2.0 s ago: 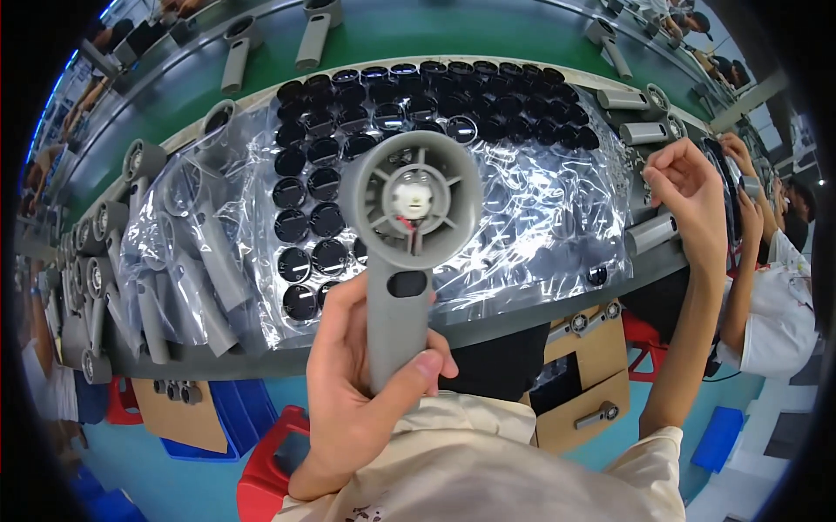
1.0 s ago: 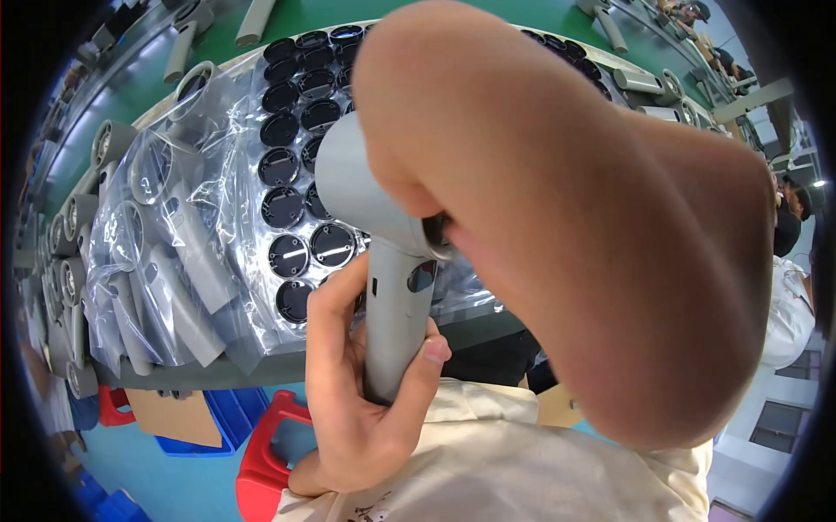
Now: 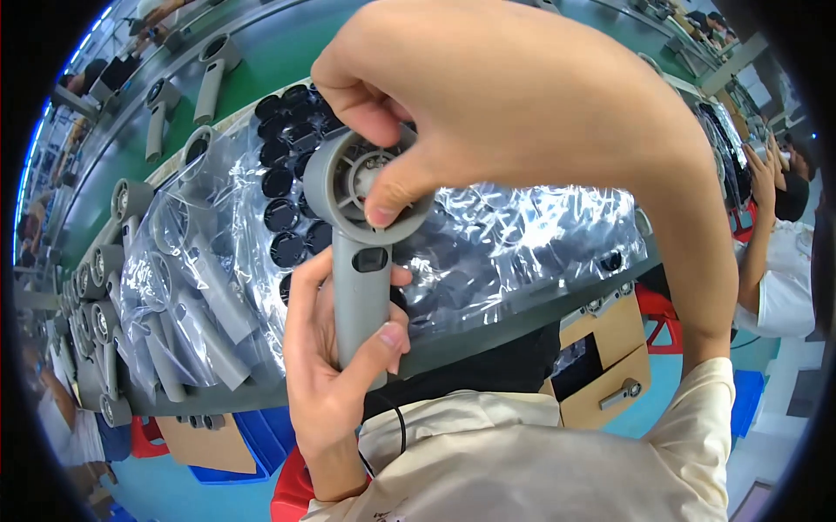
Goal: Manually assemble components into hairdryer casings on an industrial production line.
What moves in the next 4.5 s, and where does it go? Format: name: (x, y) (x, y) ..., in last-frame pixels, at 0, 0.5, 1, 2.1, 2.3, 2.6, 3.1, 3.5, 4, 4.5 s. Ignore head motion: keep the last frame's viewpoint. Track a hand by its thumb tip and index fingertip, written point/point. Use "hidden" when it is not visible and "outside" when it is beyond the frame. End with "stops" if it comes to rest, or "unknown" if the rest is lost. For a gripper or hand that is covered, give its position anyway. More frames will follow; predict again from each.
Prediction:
gray hairdryer casing: (364, 235) (354, 253) (323, 226) (362, 285) (455, 269) (428, 280) (434, 277) (453, 268) (455, 277) (430, 272)
round black cap: hidden hidden hidden hidden (611, 249) (556, 275) (556, 265) (560, 253) (543, 267) (470, 255)
left hand: (399, 327)/(355, 247) (404, 359)/(342, 272) (384, 335)/(322, 249) (386, 362)/(347, 242) (498, 378)/(396, 221) (507, 402)/(357, 228) (503, 440)/(336, 219) (508, 382)/(332, 217) (497, 461)/(381, 222) (479, 374)/(357, 216)
right hand: (426, 159)/(496, 91) (343, 279)/(370, 248) (450, 155)/(454, 143) (496, 252)/(498, 178) (591, 319)/(632, 200) (554, 342)/(582, 224) (557, 328)/(572, 231) (549, 313)/(563, 236) (547, 318)/(538, 272) (484, 276)/(469, 192)

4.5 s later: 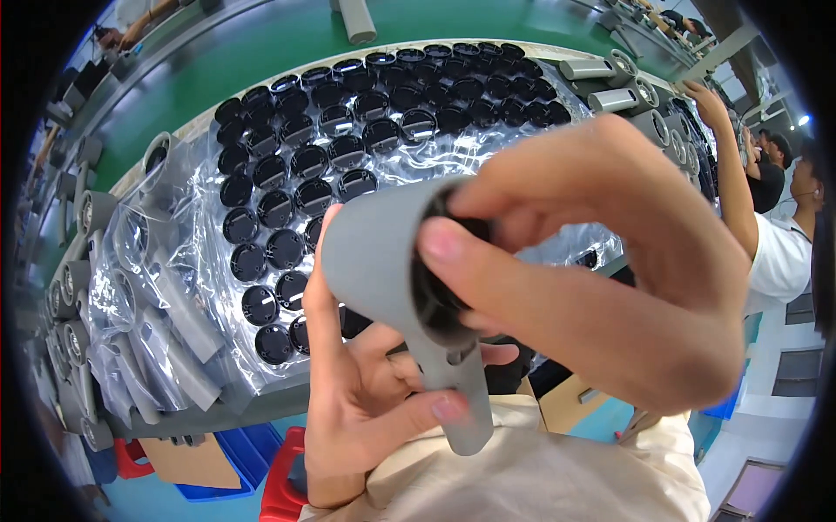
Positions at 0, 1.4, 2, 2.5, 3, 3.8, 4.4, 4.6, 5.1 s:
gray hairdryer casing: (405, 287) (535, 310) (543, 356) (759, 323) (739, 423) (630, 356) (731, 397) (761, 446) (663, 512)
round black cap: (451, 271) (466, 344) (439, 355) (627, 316) hidden hidden (528, 335) (605, 348) (557, 465)
left hand: (464, 395)/(323, 226) (440, 408)/(337, 286) (452, 404)/(325, 317) (519, 506)/(474, 393) (608, 422)/(395, 221) (564, 484)/(459, 325) (517, 370)/(474, 247) (534, 517)/(451, 379) (566, 506)/(345, 264)
right hand: (465, 292)/(449, 202) (443, 414)/(485, 262) (428, 371)/(455, 273) (650, 369)/(639, 207) (604, 355)/(600, 216) (523, 474)/(625, 217) (544, 407)/(554, 208) (643, 411)/(606, 203) (560, 503)/(649, 298)

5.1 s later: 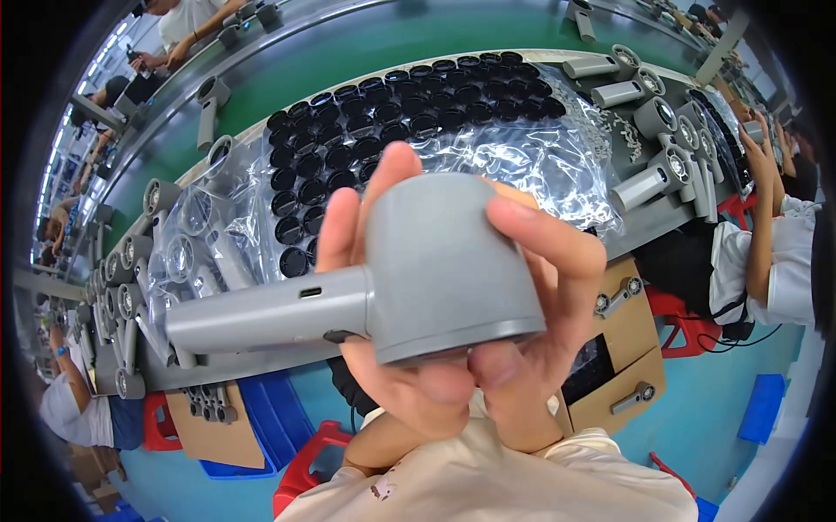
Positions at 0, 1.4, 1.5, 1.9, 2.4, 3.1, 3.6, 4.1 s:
gray hairdryer casing: (411, 281) (442, 267) (420, 246) (406, 247) (272, 82) (298, 62) (234, 48) (234, 48)
round black cap: (457, 355) (438, 299) (437, 295) (311, 110) (263, 38) hidden hidden hidden
left hand: (451, 388)/(329, 205) (431, 355)/(308, 207) (410, 329)/(292, 203) (387, 301)/(325, 195) (250, 22)/(258, 32) (298, 32)/(278, 36) (385, 157)/(379, 125) (222, 113)/(213, 113)
right hand: (476, 416)/(529, 200) (509, 415)/(517, 190) (466, 380)/(500, 178) (418, 325)/(431, 183) (544, 235)/(562, 163) (615, 142)/(611, 126) (627, 134)/(629, 131) (624, 181)/(633, 178)

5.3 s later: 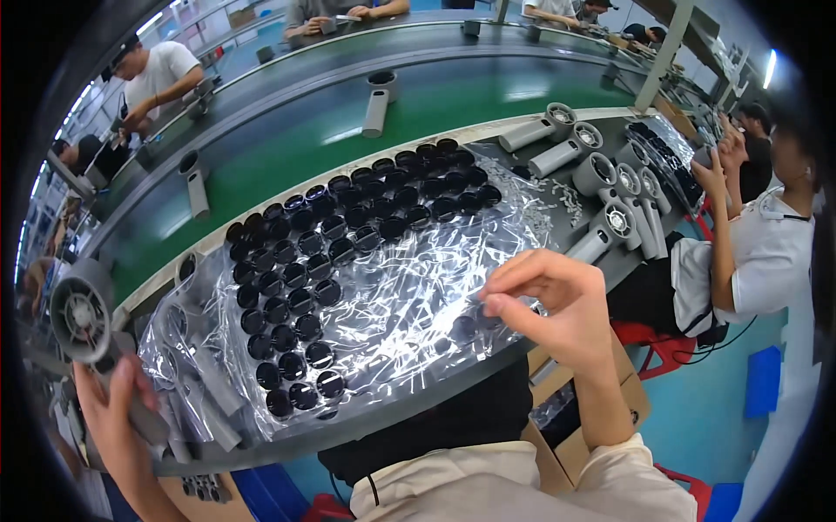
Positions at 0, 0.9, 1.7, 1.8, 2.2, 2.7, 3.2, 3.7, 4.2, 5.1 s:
gray hairdryer casing: (102, 339) (330, 358) (340, 353) (345, 350) (328, 343) (252, 315) (281, 318) (321, 361) (323, 364) (235, 369)
round black cap: hidden hidden hidden hidden hidden hidden (385, 292) (374, 316) (380, 333) (443, 289)
small gray wire cover clip: (479, 300) (347, 370) (362, 367) (369, 362) hidden hidden hidden hidden hidden hidden
left hand: (118, 358)/(102, 327) (364, 417)/(317, 382) (371, 408)/(325, 375) (374, 403)/(328, 372) (347, 385)/(314, 357) (230, 332)/(257, 312) (275, 331)/(280, 320) (326, 412)/(292, 307) (380, 418)/(265, 304) (222, 384)/(214, 346)
right hand: (497, 302)/(498, 289) (385, 368)/(356, 357) (383, 370)/(374, 355) (389, 366)/(386, 348) (432, 284)/(442, 269) (337, 301)/(318, 280) (403, 296)/(395, 272) (404, 365)/(355, 282) (423, 378)/(356, 308) (407, 256)/(397, 266)

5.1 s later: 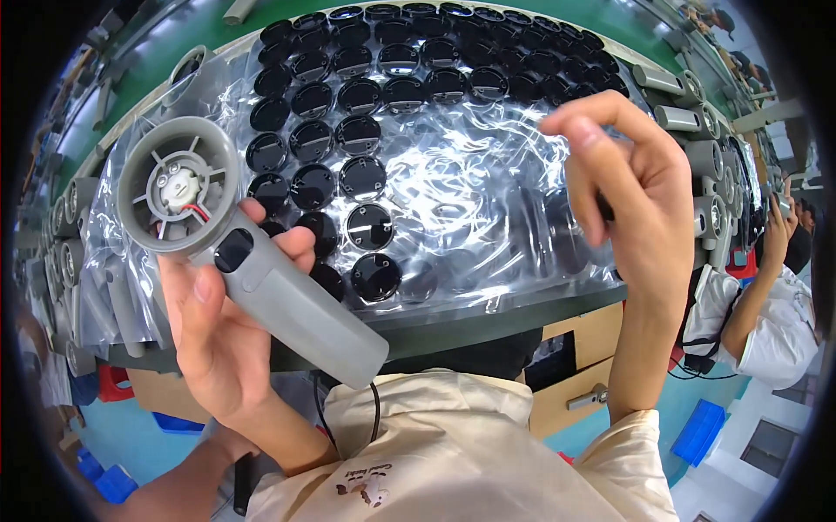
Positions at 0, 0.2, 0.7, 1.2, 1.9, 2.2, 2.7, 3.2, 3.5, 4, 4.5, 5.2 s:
gray hairdryer casing: (222, 235) (235, 237) (243, 234) (285, 244) (347, 273) (339, 293) (426, 284) (387, 235) (392, 251) (407, 252) (418, 285) (391, 302)
round black cap: (605, 205) (525, 211) (471, 219) (520, 224) (569, 286) (572, 297) (622, 231) (521, 235) (510, 271) (507, 255) (598, 278) (553, 289)
small gray wire cover clip: hidden hidden (405, 208) (419, 210) (408, 281) (422, 291) (448, 308) (399, 238) (412, 264) (441, 272) hidden hidden
left hand: (194, 266)/(198, 193) (198, 276)/(210, 184) (218, 280)/(223, 183) (272, 290)/(257, 192) (369, 359)/(276, 161) (399, 362)/(323, 153) (426, 386)/(364, 145) (390, 313)/(363, 167) (401, 350)/(380, 173) (422, 344)/(376, 192) (455, 433)/(388, 210) outside/(286, 139)
right hand: (577, 138)/(542, 144) (461, 192)/(447, 172) (433, 216)/(434, 199) (455, 205)/(436, 192) (514, 306)/(489, 274) (620, 250)/(615, 207) (555, 296)/(546, 224) (519, 288)/(514, 192) (499, 319)/(525, 217) (494, 312)/(519, 207) (594, 353)/(676, 194) (549, 375)/(566, 248)

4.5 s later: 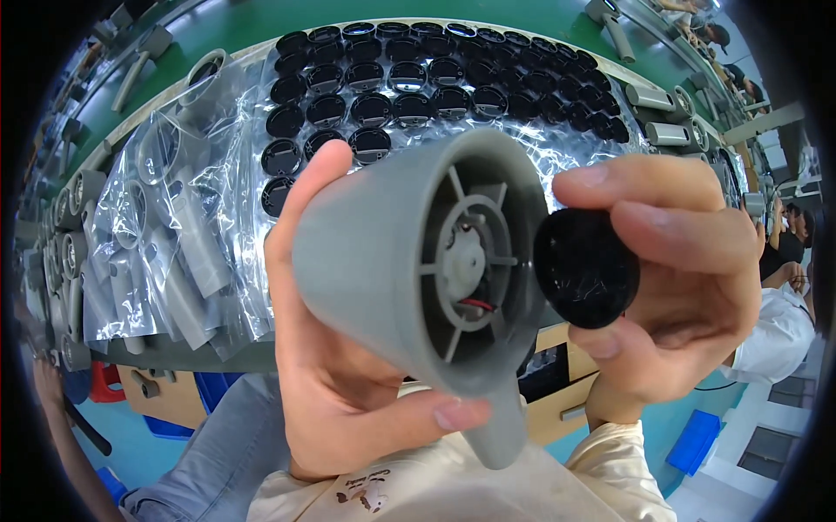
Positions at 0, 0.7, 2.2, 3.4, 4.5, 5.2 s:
gray hairdryer casing: (425, 281) (409, 284) (484, 264) (621, 260) (594, 293) (663, 332)
round black cap: (585, 268) (546, 276) (484, 326) (618, 301) (630, 320) hidden
left hand: (463, 411)/(394, 216) outside/(309, 144) (487, 360)/(367, 167) (642, 330)/(594, 176) (646, 341)/(513, 127) (611, 486)/(636, 248)
right hand: (586, 337)/(650, 192) (545, 360)/(555, 235) (484, 389)/(520, 190) (587, 359)/(615, 192) (643, 375)/(640, 218) (588, 486)/(683, 238)

